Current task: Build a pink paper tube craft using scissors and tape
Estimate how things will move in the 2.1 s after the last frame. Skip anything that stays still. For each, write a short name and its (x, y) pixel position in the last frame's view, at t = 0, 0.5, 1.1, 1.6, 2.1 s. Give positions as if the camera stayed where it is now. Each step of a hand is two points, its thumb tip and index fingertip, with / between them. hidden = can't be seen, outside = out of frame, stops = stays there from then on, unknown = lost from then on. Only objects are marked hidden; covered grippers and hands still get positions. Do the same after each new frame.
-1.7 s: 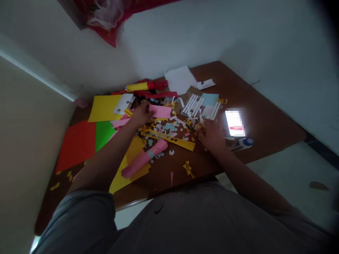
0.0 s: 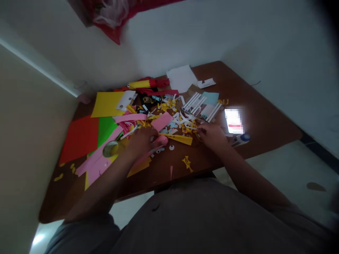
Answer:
pink paper tube: (150, 149) (150, 143) (141, 140) (147, 147) (146, 146)
pile of yellow and white paper scraps: (180, 119) (174, 114) (175, 113) (169, 111) (170, 109)
left hand: (161, 140)/(158, 135) (153, 147)/(151, 140) (143, 144)/(138, 142) (150, 153)/(146, 145) (148, 151)/(144, 144)
right hand: (198, 128)/(195, 129) (182, 113)/(183, 116) (185, 115)/(186, 116) (173, 118)/(172, 117) (174, 104)/(174, 107)

